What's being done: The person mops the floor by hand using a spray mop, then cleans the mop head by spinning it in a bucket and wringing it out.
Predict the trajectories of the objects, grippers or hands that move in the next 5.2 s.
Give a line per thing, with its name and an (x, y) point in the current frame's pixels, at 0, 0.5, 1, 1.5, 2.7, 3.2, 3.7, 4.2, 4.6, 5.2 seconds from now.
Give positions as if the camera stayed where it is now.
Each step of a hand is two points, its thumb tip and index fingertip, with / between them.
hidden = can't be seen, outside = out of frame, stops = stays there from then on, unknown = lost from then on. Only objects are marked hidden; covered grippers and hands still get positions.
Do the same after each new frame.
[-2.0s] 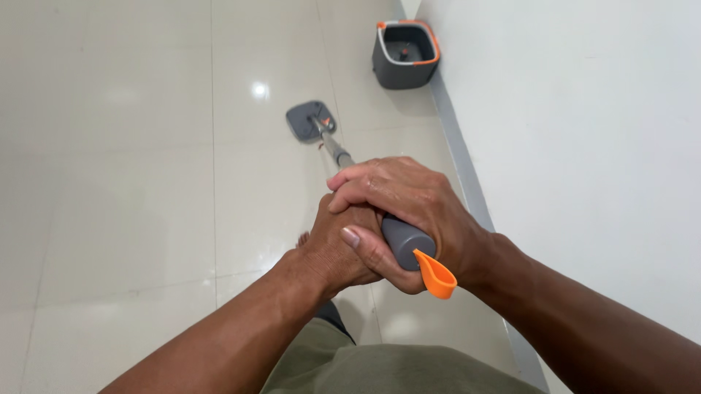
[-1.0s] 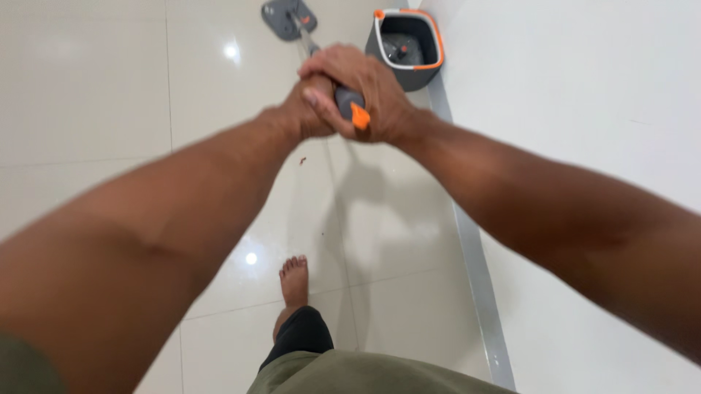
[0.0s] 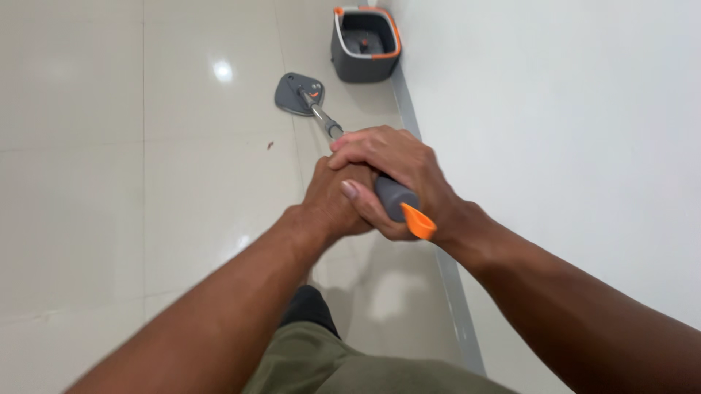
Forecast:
gray spin mop with metal pole: (335, 132) (326, 138) (328, 139) (343, 146) (322, 154) (332, 141) (331, 162) (330, 139) (328, 146) (333, 137)
left hand: (396, 199)/(391, 181) (388, 189)/(382, 169) (384, 203)/(376, 185) (395, 219)/(387, 193) (372, 202)/(382, 175) (390, 204)/(396, 169) (393, 214)/(387, 185) (386, 206)/(376, 182) (384, 208)/(376, 191) (397, 206)/(388, 203)
right hand: (350, 187)/(341, 162) (330, 193)/(320, 165) (334, 210)/(326, 173) (352, 205)/(346, 170) (320, 246)/(313, 211) (327, 219)/(325, 184) (343, 203)/(338, 176) (333, 206)/(328, 178) (327, 226)/(321, 190) (329, 209)/(327, 174)

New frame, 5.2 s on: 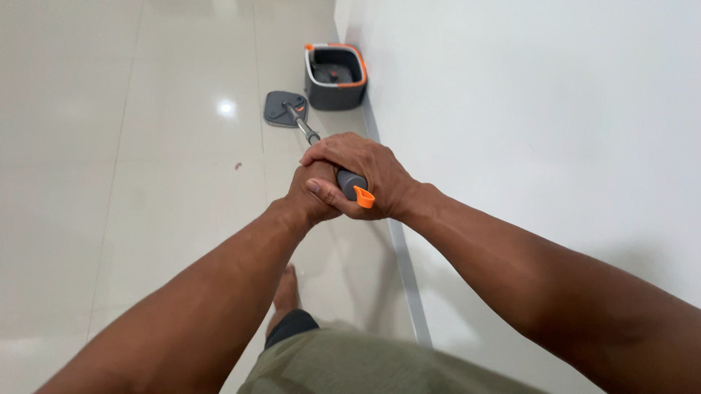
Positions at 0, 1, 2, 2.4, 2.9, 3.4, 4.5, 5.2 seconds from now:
gray spin mop with metal pole: (313, 139) (340, 172) (356, 170) (359, 164) (362, 169) (362, 166) (394, 179) (379, 175)
left hand: (371, 193)/(364, 191) (354, 167)/(351, 155) (400, 114)/(385, 98) (363, 84)/(370, 89) (383, 139)/(377, 130) (376, 166)/(375, 151) (446, 117)/(444, 106) (427, 127)/(425, 108)
right hand: (312, 187)/(309, 163) (315, 145)/(333, 161) (347, 167)/(354, 160) (364, 98)/(364, 93) (370, 93)/(378, 87) (362, 135)/(369, 117) (411, 53)/(410, 101) (404, 54)/(401, 98)

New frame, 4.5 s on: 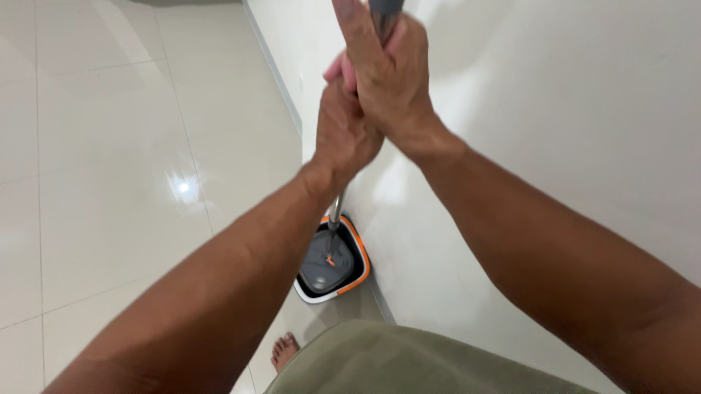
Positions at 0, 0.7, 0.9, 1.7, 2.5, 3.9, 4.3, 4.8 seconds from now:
gray spin mop with metal pole: (348, 159) (331, 155) (336, 157) (340, 146) (353, 141) (357, 160) (358, 138) (353, 162)
left hand: (392, 88)/(389, 78) (375, 100)/(370, 82) (363, 151)/(358, 136) (363, 145)/(355, 136) (380, 116)/(374, 114) (371, 156)/(368, 159) (411, 64)/(399, 56) (366, 159)/(365, 164)
right hand: (341, 11)/(351, 70) (334, 13)/(342, 68) (317, 102)/(325, 119) (312, 128)/(315, 139) (341, 84)/(344, 106) (333, 147)/(336, 153) (361, 15)/(367, 53) (329, 150)/(333, 155)

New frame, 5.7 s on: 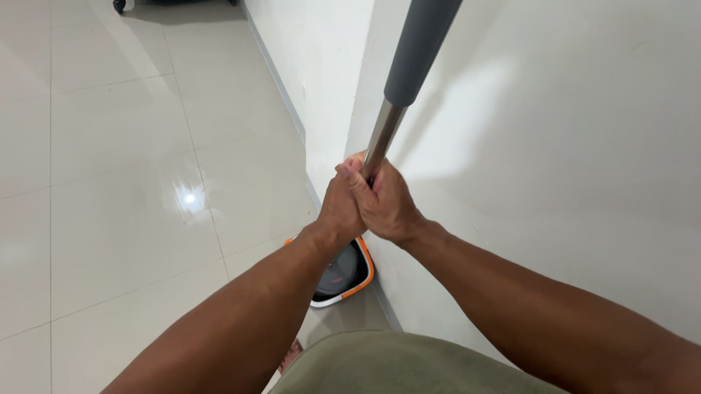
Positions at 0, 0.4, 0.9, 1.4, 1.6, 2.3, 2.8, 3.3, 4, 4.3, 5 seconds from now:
gray spin mop with metal pole: (367, 177) (355, 172) (360, 179) (351, 172) (349, 167) (349, 200) (356, 176) (356, 191) (362, 172) (353, 190) (355, 185)
left hand: (374, 162)/(376, 175) (400, 79)/(390, 72) (371, 171)/(370, 178) (398, 81)/(390, 76) (384, 116)/(377, 114) (385, 121)/(379, 111) (368, 170)/(367, 176) (402, 103)/(390, 93) (381, 151)/(377, 146) (393, 121)/(380, 117) (391, 118)/(382, 108)
right hand: (342, 162)/(345, 170) (348, 43)/(366, 82) (336, 166)/(339, 174) (352, 46)/(367, 85) (334, 94)/(342, 118) (343, 95)/(352, 119) (330, 165)/(334, 176) (358, 70)/(364, 103) (342, 131)/(344, 147) (342, 94)/(343, 119) (347, 92)/(356, 121)

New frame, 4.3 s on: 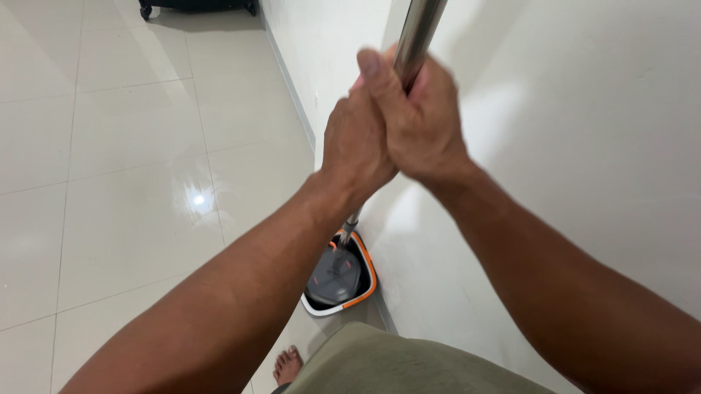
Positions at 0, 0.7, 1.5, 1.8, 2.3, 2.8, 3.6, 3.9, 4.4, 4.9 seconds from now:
gray spin mop with metal pole: (370, 175) (372, 171) (366, 179) (353, 206) (357, 184) (350, 172) (351, 172) (339, 175) (303, 173) (284, 180)
left hand: (419, 97)/(404, 95) (418, 94)/(406, 85) (383, 161)/(381, 150) (397, 124)/(388, 114) (365, 195)/(369, 177) (361, 199)/(357, 190) (387, 129)/(364, 123) (309, 163)/(314, 149) (318, 160)/(304, 139) (298, 184)/(288, 169)
right hand: (368, 55)/(365, 90) (373, 54)/(379, 94) (339, 148)/(347, 166) (344, 87)/(347, 120) (331, 174)/(336, 187) (335, 170)/(343, 159) (341, 177)/(343, 178) (324, 147)/(333, 151) (291, 88)/(286, 106) (275, 63)/(286, 85)

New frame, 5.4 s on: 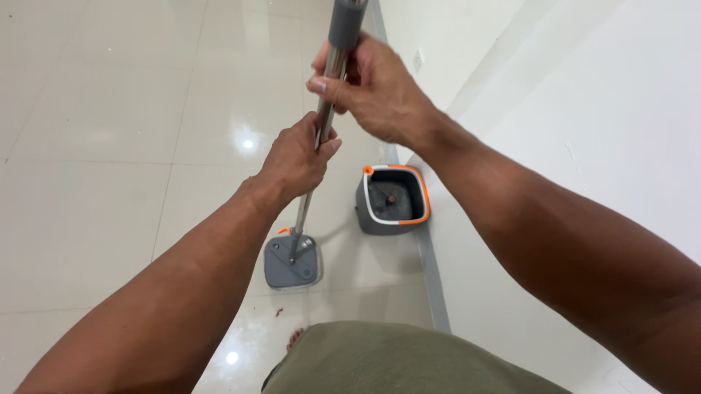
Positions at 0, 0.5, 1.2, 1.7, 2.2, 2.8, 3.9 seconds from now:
gray spin mop with metal pole: (324, 126) (321, 101) (285, 128) (316, 142) (296, 134) (287, 129) (283, 130)
left hand: (337, 141)/(327, 141) (339, 127)/(321, 108) (307, 136)/(293, 128) (348, 161)/(339, 144) (349, 169)/(345, 159) (341, 172)/(340, 164) (337, 192)/(331, 176)
right hand: (311, 81)/(323, 68) (294, 126)/(311, 136) (296, 230)/(297, 189) (298, 150)/(317, 161) (286, 160)/(301, 167) (289, 164)/(307, 170) (273, 189)/(267, 175)

